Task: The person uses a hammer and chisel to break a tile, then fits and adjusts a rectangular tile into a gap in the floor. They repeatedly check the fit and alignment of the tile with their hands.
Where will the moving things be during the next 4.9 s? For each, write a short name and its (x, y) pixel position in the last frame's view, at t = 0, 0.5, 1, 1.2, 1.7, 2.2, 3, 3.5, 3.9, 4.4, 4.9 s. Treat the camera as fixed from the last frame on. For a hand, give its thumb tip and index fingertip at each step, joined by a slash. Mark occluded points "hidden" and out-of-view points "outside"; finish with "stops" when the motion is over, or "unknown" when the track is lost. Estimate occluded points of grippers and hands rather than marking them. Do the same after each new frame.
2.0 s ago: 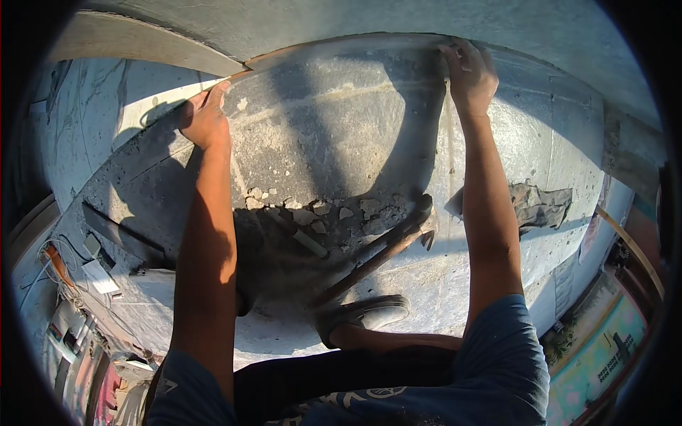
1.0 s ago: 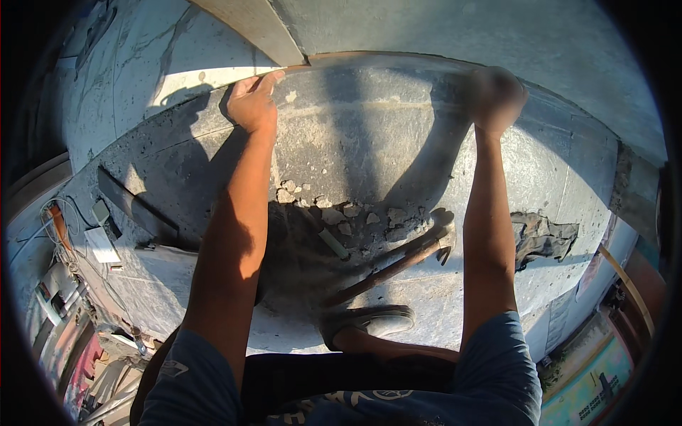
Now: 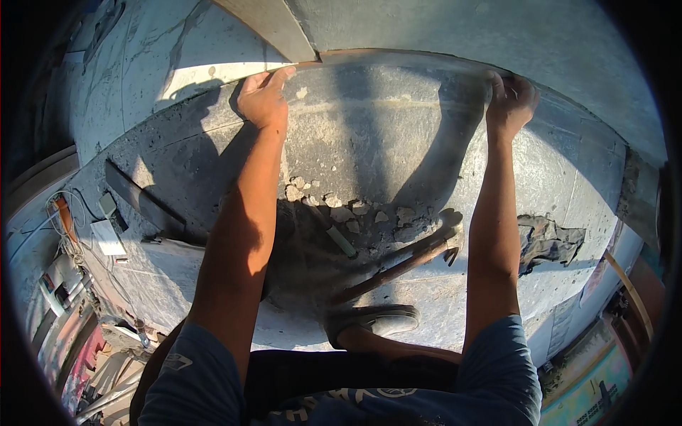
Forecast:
notched rectangular tile with brown back: (396, 59) (396, 59) (397, 59) (397, 59) (396, 57) (400, 56) (403, 52) (395, 61) (394, 60) (389, 59) (373, 53)
left hand: (289, 67)/(274, 71) (290, 69)/(274, 71) (292, 68)/(275, 70) (293, 69)/(276, 70) (284, 70)/(273, 68) (273, 71)/(264, 77) (268, 68)/(262, 72) (282, 73)/(273, 71) (288, 70)/(277, 70) (293, 70)/(281, 70) (296, 66)/(283, 67)
right hand: (488, 72)/(509, 79) (488, 73)/(511, 79) (490, 74)/(511, 78) (490, 73)/(511, 76) (485, 74)/(507, 76) (477, 80)/(492, 87) (472, 72)/(501, 74) (477, 77)/(502, 79) (436, 75)/(496, 82) (322, 65)/(432, 41) (325, 62)/(440, 38)

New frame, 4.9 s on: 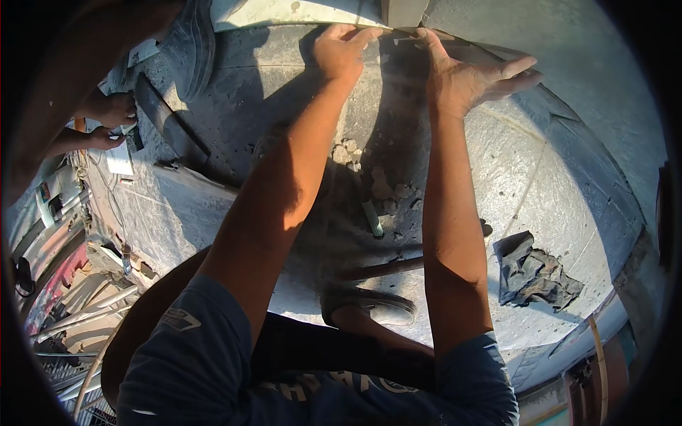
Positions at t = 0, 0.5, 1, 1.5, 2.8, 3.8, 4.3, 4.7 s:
notched rectangular tile with brown back: (464, 49) (464, 52) (464, 55) (468, 54) (471, 56) (453, 45) (459, 49) (454, 64)
left hand: (380, 32)/(365, 29) (374, 33)/(364, 30) (345, 33)/(354, 28) (353, 31)/(356, 29) (361, 32)/(358, 29) (347, 27)/(343, 28) (406, 35)/(355, 2) (390, 52)/(373, 22)
right hand: (415, 39)/(535, 63) (421, 43)/(535, 65) (437, 37)/(539, 60) (431, 35)/(539, 57) (434, 35)/(540, 58) (429, 33)/(522, 48) (409, 37)/(508, 46) (460, 69)/(473, 66)

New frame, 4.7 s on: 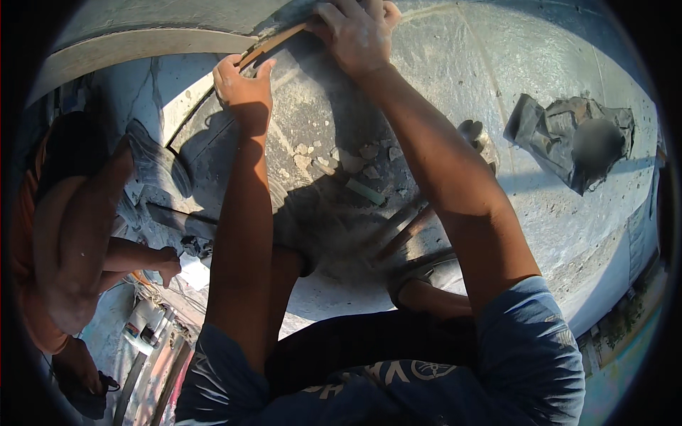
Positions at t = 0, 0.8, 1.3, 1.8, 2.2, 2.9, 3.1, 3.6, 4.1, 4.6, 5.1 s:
notched rectangular tile with brown back: (302, 28) (415, 80) (520, 87) (489, 81) stops
claw hammer with wooden handle: (421, 220) (421, 220) (421, 220) (421, 220) (439, 204) (417, 168) (401, 149) (411, 127) (413, 124) (405, 121) (426, 139)
chisel with pale green handle: (358, 187) (358, 187) (358, 187) (366, 189) (365, 163) (316, 51) (317, 46) (321, 37) (332, 51) (322, 37) (321, 49)
left hand: (272, 62)/(238, 57) (331, 111)/(324, 103) (324, 138)/(327, 126) (350, 201)/(364, 188) (354, 157)/(367, 152) (310, 49)/(320, 41) (331, 43)/(321, 37) (336, 34)/(325, 27) (331, 44)/(334, 40) (325, 37)/(325, 28) (330, 44)/(323, 41)
right hand: (314, 24)/(318, 13) (415, 102)/(408, 93) (498, 91)/(502, 72) (514, 100)/(525, 89) (452, 167)/(467, 180) (409, 117)/(406, 126) (386, 120)/(398, 124) (391, 103)/(397, 108) (395, 100)/(400, 106) (372, 104)/(377, 105) (405, 114)/(419, 110)

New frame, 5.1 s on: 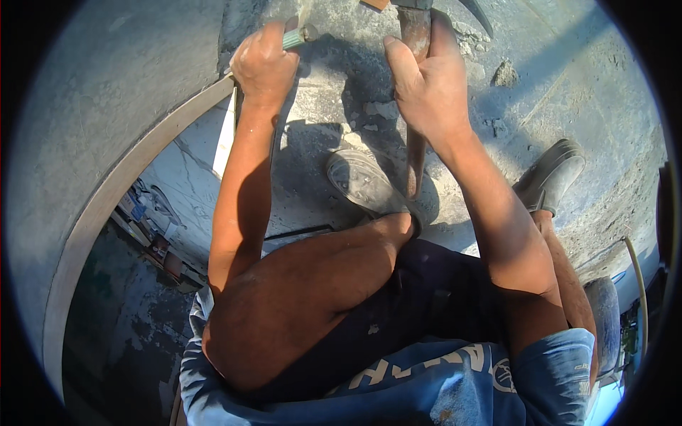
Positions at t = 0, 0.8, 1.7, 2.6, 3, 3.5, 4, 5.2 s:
claw hammer with wooden handle: (416, 53) (382, 71) (409, 63) (388, 69) (375, 68) (395, 48) (385, 60) (545, 113)
chisel with pale green handle: (285, 42) (277, 30) (294, 32) (288, 33) (286, 32) (281, 30) (280, 32) (445, 115)
left hand: (290, 31)/(281, 34) (280, 25)/(272, 22) (303, 22)/(288, 23) (290, 26)/(288, 25) (287, 23)/(284, 26) (289, 17)/(281, 27) (291, 22)/(281, 20) (441, 127)/(436, 113)
right hand: (393, 42)/(407, 27) (362, 66)/(372, 51) (384, 38)/(396, 32) (371, 54)/(381, 50) (365, 55)/(378, 43) (364, 41)/(376, 37) (367, 44)/(376, 33) (550, 70)/(554, 72)

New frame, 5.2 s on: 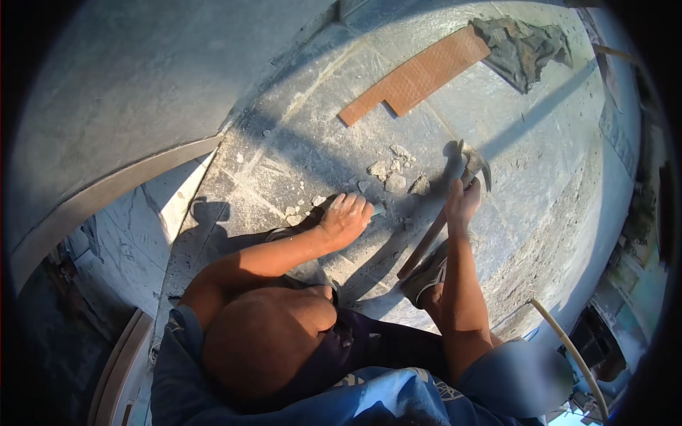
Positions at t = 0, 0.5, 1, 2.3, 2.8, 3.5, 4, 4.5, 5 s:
notched rectangular tile with brown back: (422, 75) (428, 68) (417, 82) (303, 127) (261, 93) (259, 94) (253, 98) (249, 100) (246, 99)
chisel with pale green handle: (369, 212) (329, 226) stops
left hand: (363, 220)/(362, 209) (371, 115)/(360, 96) (368, 135)/(359, 109) (252, 186)/(252, 162) (236, 176)/(228, 165) (227, 160)/(221, 156) (221, 165)/(217, 161) stops
right hand: (458, 179)/(461, 181) (457, 184)/(460, 187) (459, 180)/(475, 186) (347, 70)/(355, 70) (287, 54)/(318, 59) (284, 53)/(313, 49) (285, 54)/(315, 47) stops

